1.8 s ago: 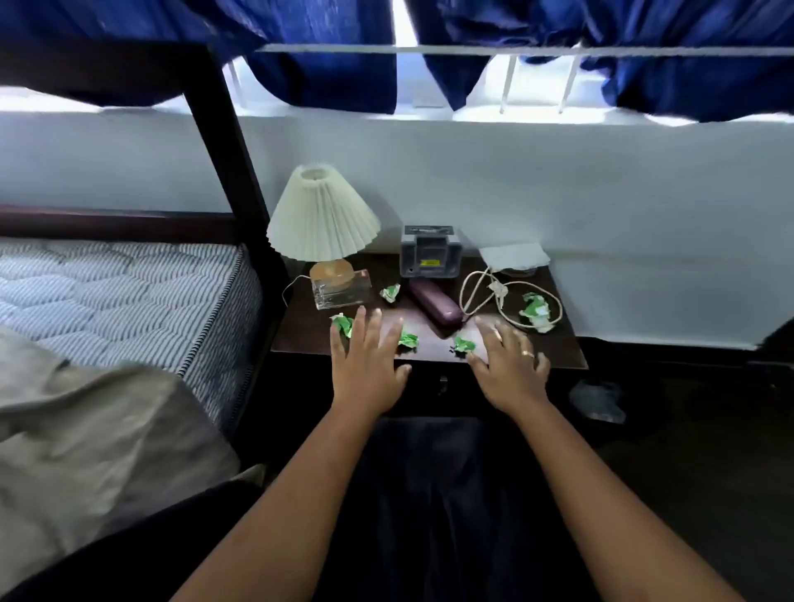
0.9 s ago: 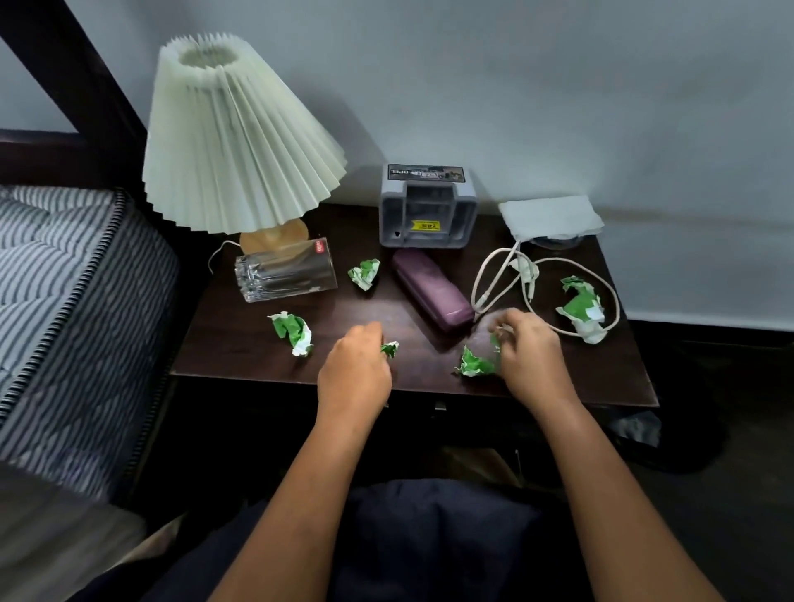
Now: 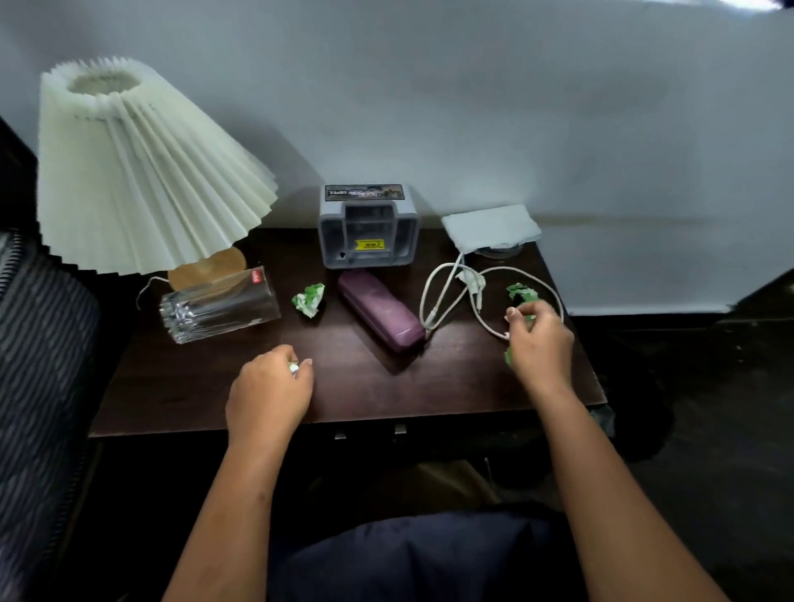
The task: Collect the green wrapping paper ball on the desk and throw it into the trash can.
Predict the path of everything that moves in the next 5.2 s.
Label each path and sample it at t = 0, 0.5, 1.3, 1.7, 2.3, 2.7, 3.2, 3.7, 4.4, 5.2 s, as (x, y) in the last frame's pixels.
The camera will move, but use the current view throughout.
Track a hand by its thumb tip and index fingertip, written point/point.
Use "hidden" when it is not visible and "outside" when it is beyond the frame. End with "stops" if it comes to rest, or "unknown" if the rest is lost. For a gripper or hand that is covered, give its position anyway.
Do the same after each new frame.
green and white paper ball: (294, 367) (323, 333) hidden hidden hidden hidden hidden hidden hidden hidden
green and white paper ball: (309, 299) (313, 295) (336, 312) (362, 306) (384, 311) (401, 319) (411, 323) (412, 327) hidden hidden
green and white paper ball: (524, 297) (523, 301) (516, 297) (502, 292) hidden hidden hidden hidden hidden hidden
crumpled white paper scrap: (471, 282) (471, 282) (471, 282) (471, 282) (466, 277) (464, 276) (464, 276) (461, 277) (451, 273) (472, 287)
white charging cable: (478, 295) (478, 295) (478, 295) (478, 295) (478, 295) (478, 295) (458, 289) (455, 289) (449, 287) (461, 286)
purple glasses case: (381, 310) (381, 310) (381, 310) (388, 307) (395, 322) (374, 279) (376, 274) (376, 274) (376, 274) (377, 296)
left hand: (304, 360)/(296, 368) (315, 338)/(332, 313) (360, 290)/(340, 307) (367, 296)/(365, 297) (398, 295)/(390, 294) (422, 302)/(410, 301) (437, 301)/(423, 304) (438, 305)/(424, 308) (433, 314)/(430, 305) (435, 318)/(439, 289)
right hand: (514, 308)/(514, 312) (519, 311)/(535, 306) (523, 297)/(516, 284) (486, 281)/(497, 295) (468, 286)/(478, 278) (468, 287)/(476, 277) (473, 286)/(487, 283) (468, 278)/(471, 281) (456, 275)/(459, 272) (485, 263)/(483, 277)

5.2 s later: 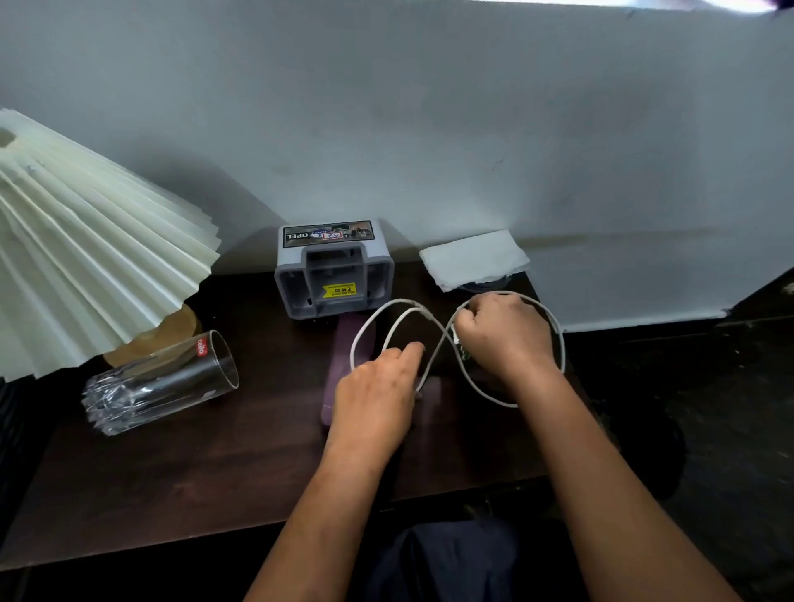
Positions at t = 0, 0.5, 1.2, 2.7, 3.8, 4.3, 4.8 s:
green and white paper ball: hidden hidden (476, 395) (583, 395) hidden hidden hidden
green and white paper ball: hidden (549, 363) (591, 415) (623, 382) (636, 357) (715, 395) (701, 413)
crumpled white paper scrap: (457, 335) (499, 319) (550, 378) (620, 337) (626, 335) (723, 385) hidden
white charging cable: (445, 330) (451, 330) (445, 350) stops
purple glasses case: (346, 362) (331, 383) (350, 368) stops
left hand: (417, 378)/(419, 342) (436, 383)/(413, 318) (485, 387)/(488, 350) (587, 317)/(592, 330) (604, 327)/(626, 321) (688, 368)/(695, 368) (677, 373)/(684, 388)
right hand: (469, 309)/(469, 323) (515, 324)/(508, 330) (577, 384)/(584, 408) (603, 339)/(587, 337) (617, 331)/(599, 328) (712, 387)/(710, 373) (717, 393)/(689, 386)

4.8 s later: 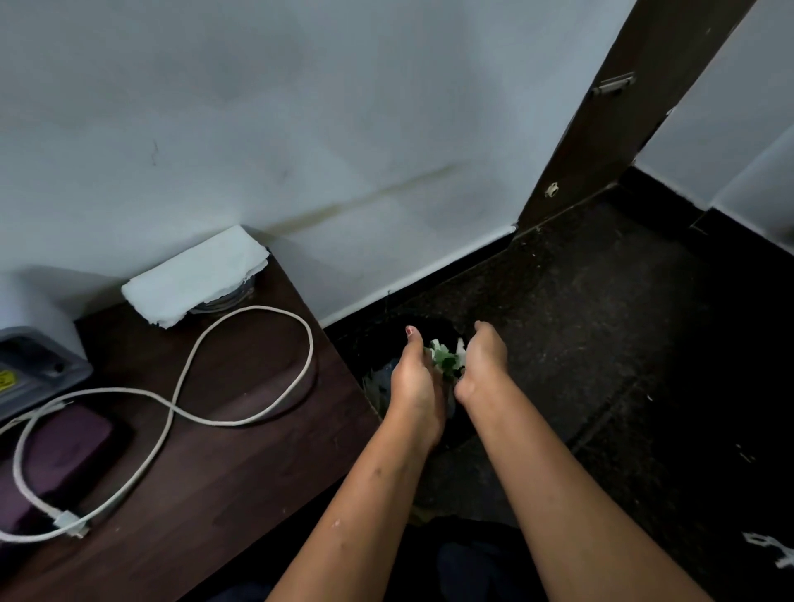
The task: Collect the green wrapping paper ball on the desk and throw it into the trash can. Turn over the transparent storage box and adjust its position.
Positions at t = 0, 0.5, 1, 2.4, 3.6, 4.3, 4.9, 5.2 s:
green and white paper ball: (447, 359) (413, 390) (372, 429) hidden hidden hidden hidden hidden
transparent gray storage box: (35, 348) (35, 348) (35, 348) (10, 319) outside outside outside outside
left hand: (418, 328)/(440, 334) (308, 325)/(320, 318) (10, 427)/(14, 391) outside outside outside outside outside
right hand: (469, 326)/(448, 328) (370, 293)/(365, 290) (116, 414)/(117, 394) (11, 352)/(28, 300) (20, 408)/outside outside (69, 385)/(49, 323) (74, 403)/(43, 327)

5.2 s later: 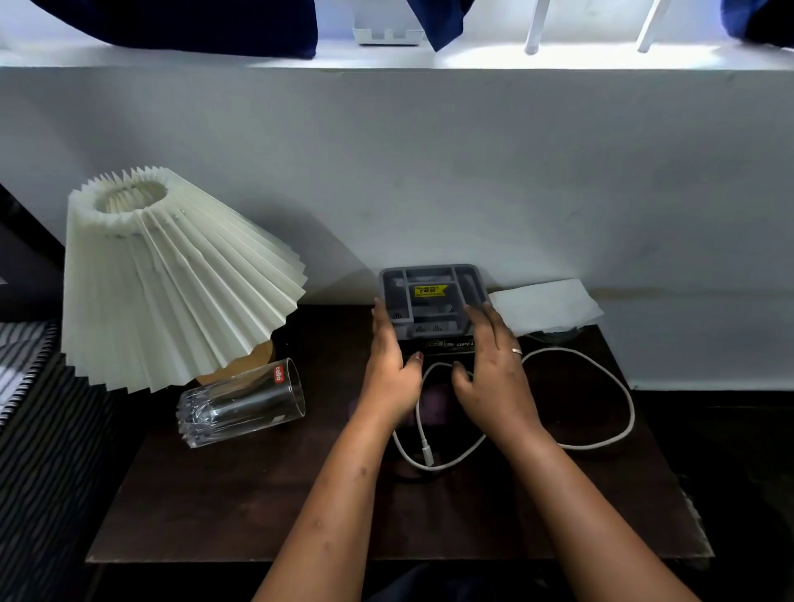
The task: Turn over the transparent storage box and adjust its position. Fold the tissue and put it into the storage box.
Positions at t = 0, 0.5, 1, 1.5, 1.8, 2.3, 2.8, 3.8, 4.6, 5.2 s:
white tissue: (546, 307) (546, 307) (546, 307) (546, 307) (546, 307) (547, 303) (527, 249) (453, 307) (457, 303) (458, 270)
left hand: (420, 352)/(380, 294) (394, 361)/(392, 322) (404, 360)/(389, 299) (406, 364)/(413, 294) (409, 366)/(423, 309) (419, 360)/(425, 310) (438, 333)/(434, 296) (418, 333)/(415, 298) (448, 319)/(440, 314) (481, 311)/(456, 293)
right hand: (461, 367)/(467, 309) (461, 361)/(463, 303) (470, 364)/(466, 297) (473, 367)/(479, 296) (496, 375)/(503, 342) (502, 368)/(523, 317) (517, 286)/(582, 234) (513, 302)/(525, 290) (463, 319)/(476, 285) (464, 322)/(454, 312)

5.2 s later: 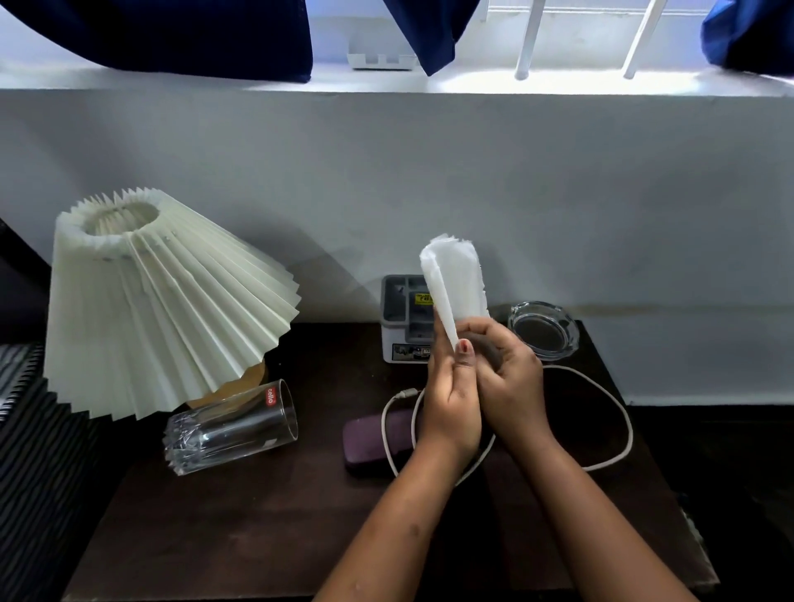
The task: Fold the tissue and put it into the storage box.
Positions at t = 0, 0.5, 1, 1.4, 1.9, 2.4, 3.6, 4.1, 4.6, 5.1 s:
white tissue: (454, 292) (496, 294) (530, 299) (467, 235) (455, 231) (447, 233) (453, 236) (451, 239) (450, 240) (431, 244)
left hand: (477, 332)/(452, 313) (482, 351)/(472, 311) (440, 375)/(413, 316) (437, 365)/(407, 305) (435, 371)/(411, 307) stops
right hand: (460, 343)/(450, 333) (482, 325)/(469, 326) (504, 319)/(504, 316) (455, 263)/(460, 254) (427, 273)/(431, 278) (469, 289)/(446, 281) (439, 267)/(416, 244) (430, 286)/(422, 279) (429, 297)/(408, 280) (440, 267)/(425, 249)

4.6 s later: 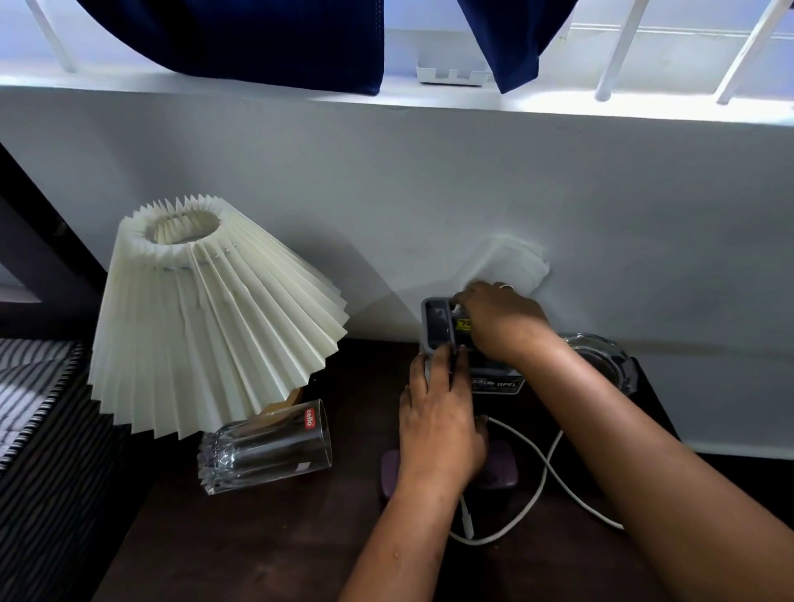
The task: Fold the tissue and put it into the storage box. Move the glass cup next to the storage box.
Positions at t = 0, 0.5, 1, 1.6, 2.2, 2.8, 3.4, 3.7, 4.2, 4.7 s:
white tissue: (509, 266) (490, 269) (490, 276) (487, 282) stops
clear glass cup: (266, 447) (266, 447) (266, 447) (266, 447) (266, 447) (266, 447) (266, 447) (266, 447) (270, 455) (418, 425)
left hand: (481, 409)/(461, 339) (483, 410)/(463, 339) (481, 408)/(464, 339) (476, 405)/(462, 340) (477, 405)/(463, 340) (479, 410)/(463, 339) (408, 444)/(409, 383) (305, 483)/(296, 389) (313, 465)/(303, 395) (452, 437)/(393, 374)
right hand: (478, 324)/(455, 303) (494, 293)/(477, 272) (513, 291)/(496, 276) (512, 311)/(479, 295) (506, 320)/(481, 303) (524, 339)/(494, 305) (423, 459)/(399, 414) (361, 492)/(348, 435) (330, 501)/(323, 454) (453, 445)/(448, 350)

